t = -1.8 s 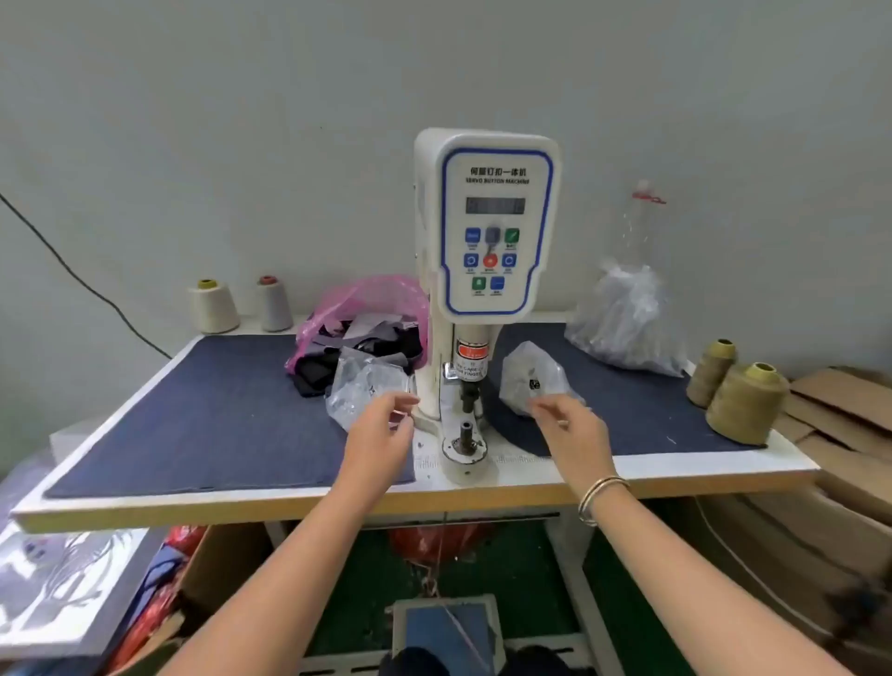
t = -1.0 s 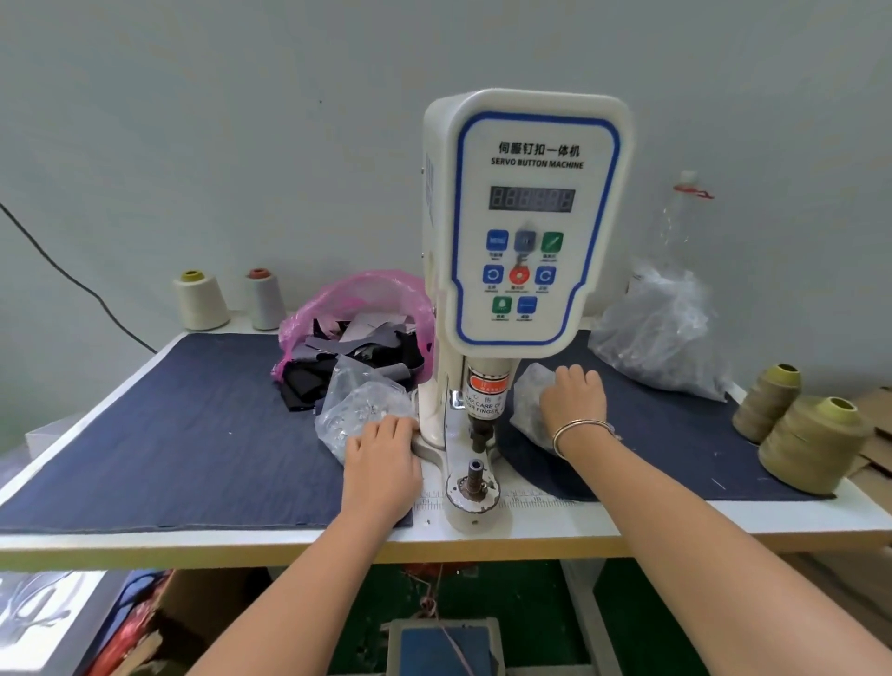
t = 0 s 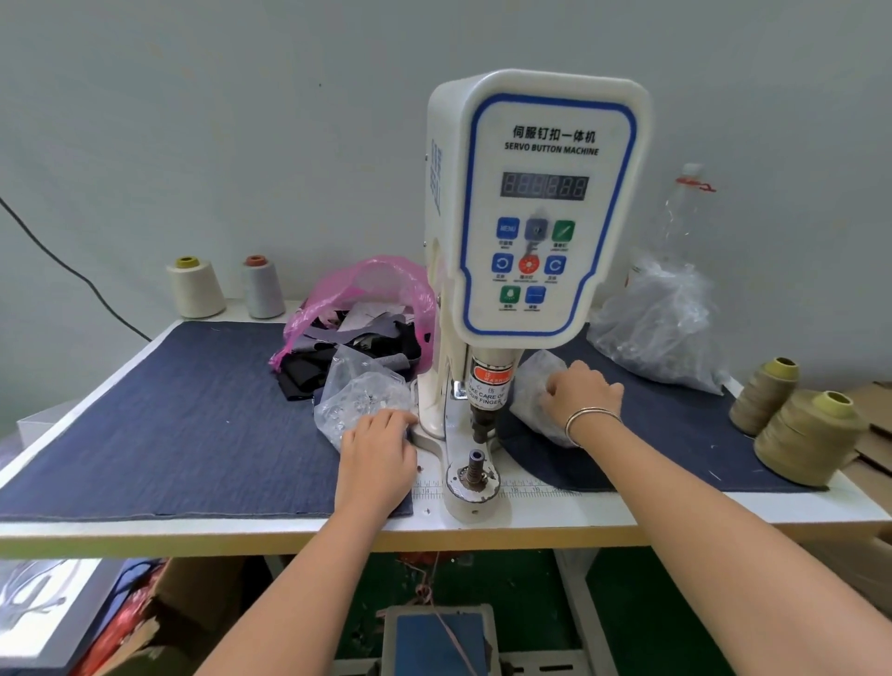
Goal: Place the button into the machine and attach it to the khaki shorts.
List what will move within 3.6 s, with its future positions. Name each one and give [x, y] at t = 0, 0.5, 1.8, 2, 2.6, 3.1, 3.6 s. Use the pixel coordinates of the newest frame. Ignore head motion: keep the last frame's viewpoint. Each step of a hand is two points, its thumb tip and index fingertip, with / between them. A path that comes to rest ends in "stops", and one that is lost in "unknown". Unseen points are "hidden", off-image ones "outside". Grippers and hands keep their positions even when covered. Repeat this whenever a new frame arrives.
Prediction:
small metal button back: hidden hidden hidden hidden hidden [417, 436] [468, 459]
left hand: [403, 435]/[413, 419] [402, 435]/[411, 420] [345, 399]/[356, 394] [339, 414]/[345, 414] [332, 411]/[338, 421] [415, 432]/[418, 441] [471, 459]/[475, 466]
right hand: [549, 388]/[553, 394] [485, 449]/[485, 459] [533, 445]/[515, 438] [535, 445]/[517, 438] [537, 443]/[517, 439] [512, 452]/[496, 448] [472, 460]/[470, 457]

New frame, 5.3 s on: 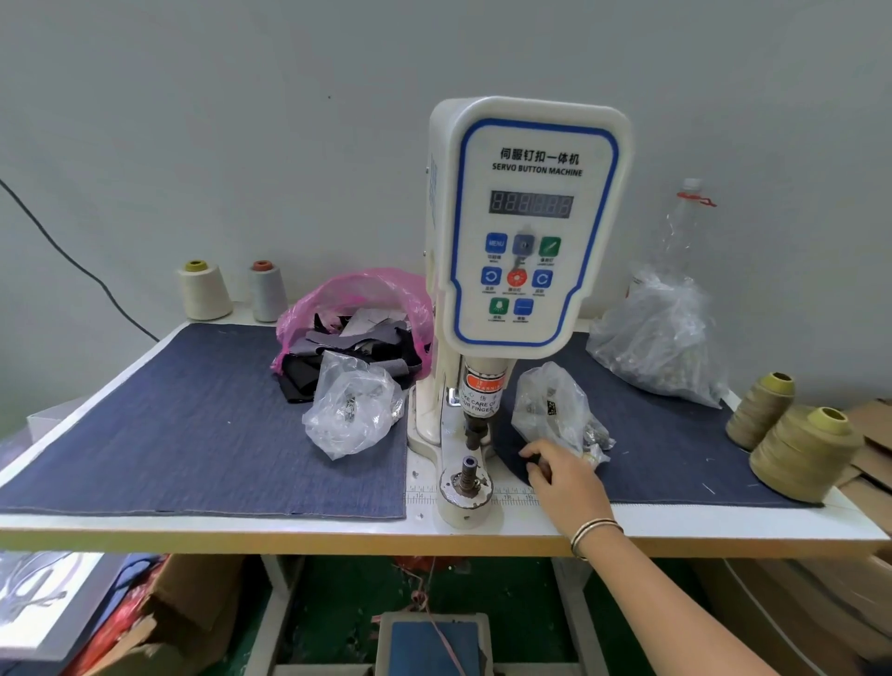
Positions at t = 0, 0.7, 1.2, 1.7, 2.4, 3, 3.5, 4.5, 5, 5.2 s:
khaki shorts: hidden hidden hidden [396, 558] [356, 571] [378, 538] [264, 543] [307, 551] [415, 592] [410, 594]

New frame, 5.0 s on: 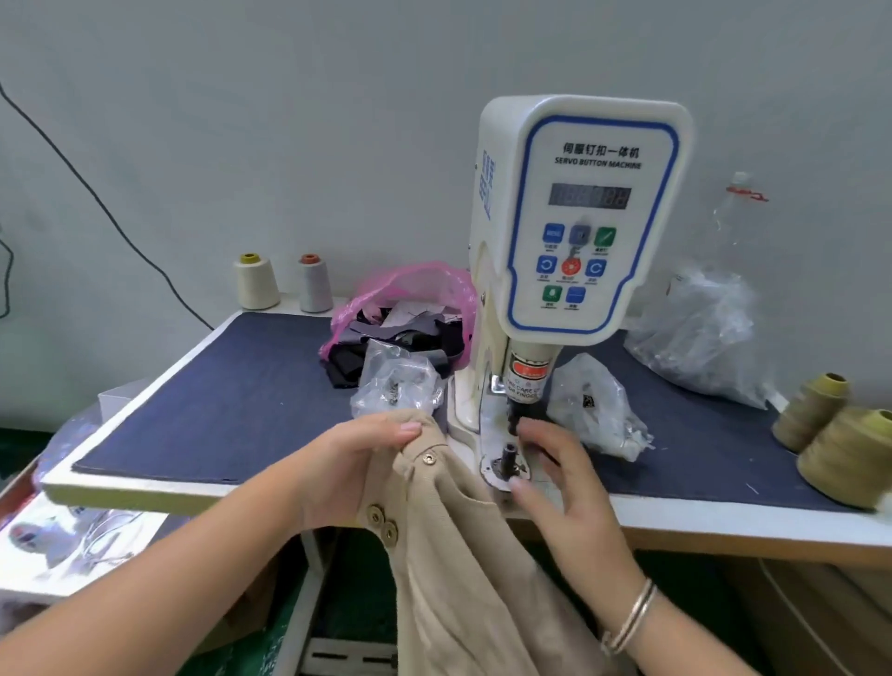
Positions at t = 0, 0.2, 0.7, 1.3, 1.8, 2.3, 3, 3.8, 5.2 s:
khaki shorts: [467, 557] [461, 559] [511, 572] [524, 549] [513, 545] [516, 550] [516, 553] [517, 552] [446, 558]
left hand: [428, 442]/[445, 454] [443, 438]/[436, 447] [498, 479]/[510, 469] [490, 460]/[488, 468] [489, 445]/[489, 456] [490, 452]/[483, 461] [488, 449]/[485, 461] [490, 458]/[482, 464] [441, 457]/[442, 469]
right hand: [499, 476]/[505, 436] [491, 523]/[484, 510] [515, 461]/[509, 474] [533, 446]/[522, 454] [539, 455]/[543, 442] [539, 461]/[546, 449] [539, 460]/[549, 450] [540, 465]/[550, 455] [598, 391]/[589, 401]

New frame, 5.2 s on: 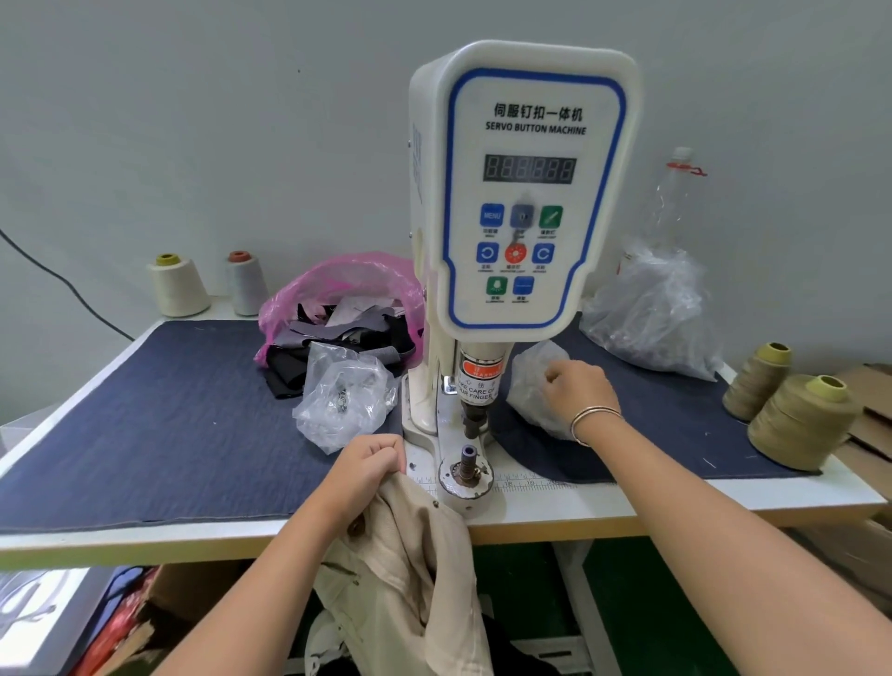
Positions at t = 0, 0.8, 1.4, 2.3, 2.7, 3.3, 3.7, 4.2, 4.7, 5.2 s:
khaki shorts: [407, 578] [405, 587] [405, 584] [400, 552] [396, 556] [401, 575] [405, 583] [402, 589] [403, 576] [488, 549]
small metal button back: hidden hidden hidden hidden hidden [364, 393] [479, 451] [469, 444] hidden hidden
left hand: [395, 467]/[397, 480] [395, 464]/[397, 480] [397, 463]/[398, 479] [394, 458]/[405, 469] [398, 455]/[411, 469] [395, 460]/[399, 479] [392, 467]/[394, 481] [394, 466]/[396, 481] [408, 454]/[415, 453] [420, 540]/[425, 515]
right hand: [556, 378]/[548, 390] [475, 439]/[474, 448] [470, 444]/[467, 447] [359, 402]/[358, 392] [356, 390]/[350, 380] [364, 393]/[366, 403] [479, 457]/[476, 462] [468, 440]/[468, 439] [463, 479]/[471, 444] [508, 454]/[486, 453]

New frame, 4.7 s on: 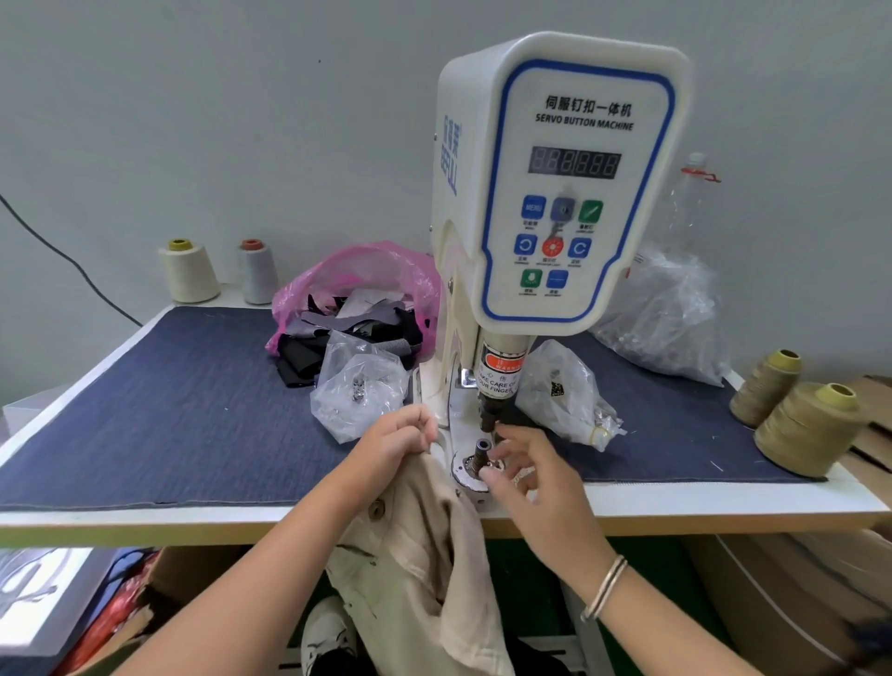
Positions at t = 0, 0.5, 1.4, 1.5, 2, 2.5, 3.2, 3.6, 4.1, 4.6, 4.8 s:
khaki shorts: [418, 565] [504, 541] [441, 563] [449, 564] [484, 582] [478, 551] [477, 546] [474, 547] [478, 545] [496, 586] [505, 582]
left hand: [425, 445]/[431, 444] [436, 529]/[439, 506] [470, 450]/[472, 448] [452, 440]/[453, 431] [465, 485]/[457, 499] [456, 459]/[443, 467] [452, 468]/[454, 469] [453, 465]/[455, 467] [456, 463]/[456, 465] [460, 491]/[482, 500] [470, 509]/[469, 535]
right hand: [479, 472]/[489, 437] [527, 448]/[502, 446] [440, 555]/[451, 553] [439, 537]/[449, 537] [487, 494]/[499, 514] [498, 443]/[486, 439] [509, 446]/[516, 435] [509, 446]/[519, 437] [508, 445]/[520, 436] [518, 479]/[538, 469] [534, 460]/[560, 450]

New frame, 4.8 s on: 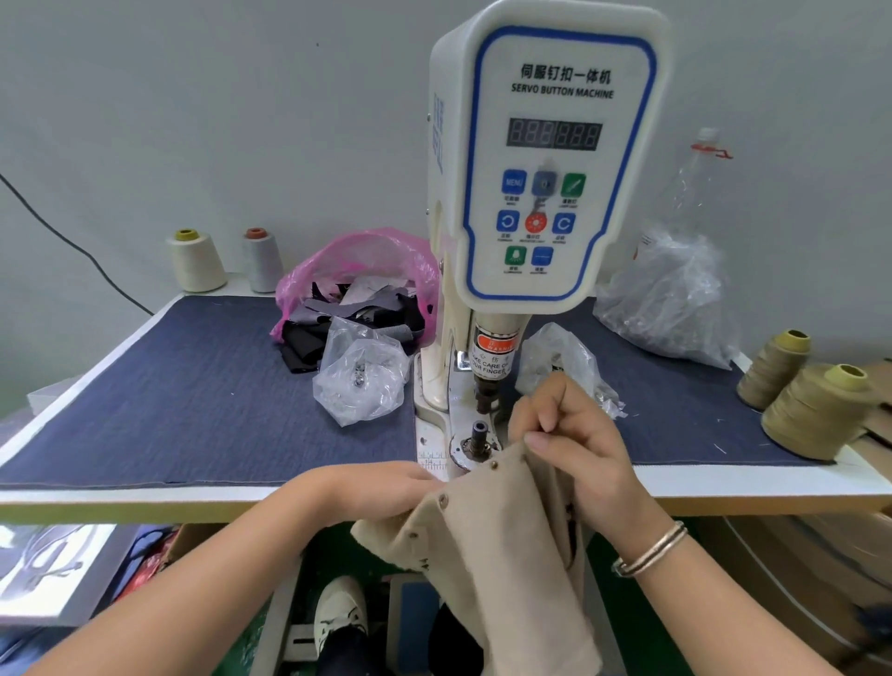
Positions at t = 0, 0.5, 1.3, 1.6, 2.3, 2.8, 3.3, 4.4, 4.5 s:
khaki shorts: [495, 557] [541, 548] [524, 476] [500, 494] [267, 493] [243, 510] [238, 495] stops
left hand: [465, 488]/[464, 514] [524, 401]/[549, 390] [415, 409]/[368, 421] [433, 363]/[406, 395] [285, 350]/[300, 351] [277, 397]/[278, 366] [352, 398]/[352, 396] [341, 394]/[345, 398] [340, 394]/[344, 398]
right hand: [523, 440]/[547, 428] [542, 410]/[509, 409] [697, 348]/[710, 380] [637, 375]/[627, 361] [600, 361]/[584, 374] [533, 373]/[547, 363] [538, 375]/[545, 369] [572, 377]/[570, 377] [566, 385]/[566, 384]

